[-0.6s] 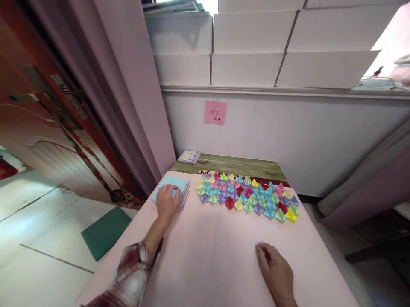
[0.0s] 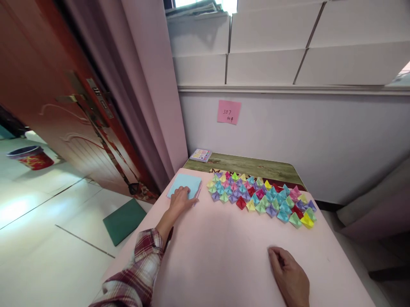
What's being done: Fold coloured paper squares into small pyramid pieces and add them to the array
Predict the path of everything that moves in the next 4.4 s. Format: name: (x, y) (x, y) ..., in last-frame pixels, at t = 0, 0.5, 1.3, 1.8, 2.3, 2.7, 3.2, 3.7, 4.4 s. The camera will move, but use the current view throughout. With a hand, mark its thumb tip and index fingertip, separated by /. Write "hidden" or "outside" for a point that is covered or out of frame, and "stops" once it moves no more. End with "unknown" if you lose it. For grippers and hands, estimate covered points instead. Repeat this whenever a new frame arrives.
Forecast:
light blue paper square: (184, 185) (184, 184) (249, 240) (246, 240) (245, 239) (247, 240) (251, 234) (243, 248) (241, 237)
left hand: (197, 199)/(190, 194) (187, 193)/(187, 195) (225, 246)/(232, 245) (228, 244)/(234, 229) (231, 237)/(230, 221) (239, 253)/(244, 252) (235, 244)/(227, 219) (229, 248)/(238, 253) (225, 241)/(224, 245)
right hand: (272, 252)/(271, 253) (273, 253)/(271, 253) (265, 260)/(262, 239) (258, 256)/(254, 250) (259, 246)/(261, 237) (256, 244)/(261, 232) (259, 240)/(260, 242) (252, 272)/(244, 251) (253, 236)/(257, 232)

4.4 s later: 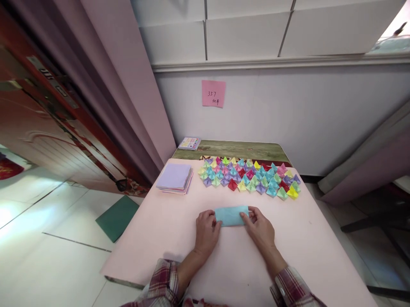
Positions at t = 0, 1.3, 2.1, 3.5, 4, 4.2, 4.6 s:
light blue paper square: (232, 216) (233, 215) (249, 195) (235, 198) (246, 219) (242, 222) (242, 229)
left hand: (218, 222)/(217, 226) (220, 227)/(223, 222) (219, 192)/(219, 194) (239, 205)/(235, 202) (243, 217)/(241, 220) (241, 217)/(239, 212) (241, 217)/(243, 210)
right hand: (244, 214)/(247, 210) (240, 214)/(244, 220) (256, 203)/(256, 206) (252, 213)/(256, 213) (254, 212)/(259, 193) (251, 214)/(250, 201) (253, 217)/(248, 211)

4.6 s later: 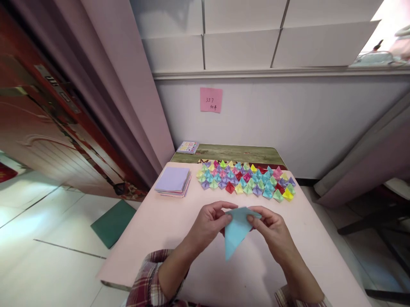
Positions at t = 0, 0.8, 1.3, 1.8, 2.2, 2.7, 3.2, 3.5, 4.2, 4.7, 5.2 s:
light blue paper square: (238, 228) (231, 214) (234, 218) (234, 221) (236, 221) (233, 218) (233, 218) (234, 219) (236, 223) (238, 225) (228, 227)
left hand: (236, 216)/(239, 210) (226, 204)/(227, 206) (230, 205)/(233, 210) (231, 206)/(235, 211) (230, 207)/(234, 211) (227, 205)/(227, 209) (227, 207)/(228, 210) (228, 207)/(228, 211) (229, 210)/(231, 212) (233, 213)/(235, 213) (228, 212)/(230, 210)
right hand: (248, 216)/(244, 211) (240, 215)/(236, 218) (239, 212)/(238, 219) (242, 211)/(241, 220) (242, 213)/(239, 220) (242, 214)/(238, 217) (239, 218)/(237, 220) (237, 219)/(237, 217) (239, 224)/(237, 220) (241, 216)/(241, 207) (240, 220)/(240, 210)

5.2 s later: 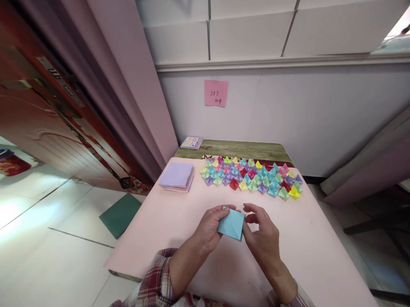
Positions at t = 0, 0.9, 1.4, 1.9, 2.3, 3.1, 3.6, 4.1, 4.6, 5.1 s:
light blue paper square: (232, 224) (238, 214) (238, 212) (238, 212) (237, 216) (238, 218) (237, 214) (237, 205) (232, 205) (236, 212)
left hand: (233, 209)/(235, 207) (235, 210)/(236, 212) (231, 207)/(235, 205) (239, 218)/(236, 206) (235, 208)/(234, 212) (239, 213)/(234, 209) (235, 209)/(236, 214) (234, 204)/(235, 207) (235, 203)/(229, 197) (241, 211)/(237, 215)
right hand: (245, 218)/(245, 208) (247, 209)/(247, 215) (249, 214)/(244, 205) (245, 220)/(244, 207) (246, 213)/(244, 212) (244, 214)/(243, 216) (243, 214)/(241, 215) (243, 209)/(242, 209) (237, 206)/(236, 201) (239, 207)/(239, 211)

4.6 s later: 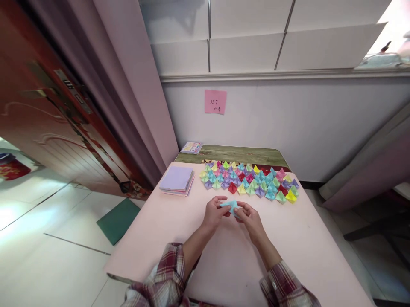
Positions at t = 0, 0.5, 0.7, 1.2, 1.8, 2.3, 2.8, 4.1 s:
light blue paper square: (231, 207) (235, 214) (235, 217) (235, 221) (237, 221) (242, 213) (246, 214) (239, 219)
left hand: (233, 205)/(227, 199) (239, 214)/(236, 217) (238, 215)/(235, 221) (228, 208)/(231, 218) (239, 222)/(239, 227) (243, 222)/(240, 221) (245, 212)/(246, 215) (236, 215)/(236, 220)
right hand: (234, 208)/(234, 204) (237, 209)/(237, 213) (239, 211)/(237, 214) (239, 213)/(237, 217) (241, 216)/(240, 218) (248, 211)/(246, 212) (250, 211)/(247, 211) (245, 218)/(243, 216)

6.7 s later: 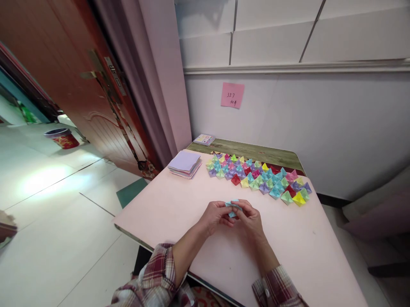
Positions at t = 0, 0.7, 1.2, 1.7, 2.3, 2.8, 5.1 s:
left hand: (236, 208)/(235, 210) (236, 209)/(236, 208) (234, 209)/(232, 208) (234, 209)/(227, 204) (231, 205)/(229, 210) (237, 209)/(230, 214) (234, 208)/(235, 211)
right hand: (235, 209)/(232, 204) (236, 207)/(233, 200) (234, 209)/(233, 200) (234, 209)/(233, 207) (232, 210)/(232, 214) (236, 207)/(235, 211) (240, 207)/(233, 206)

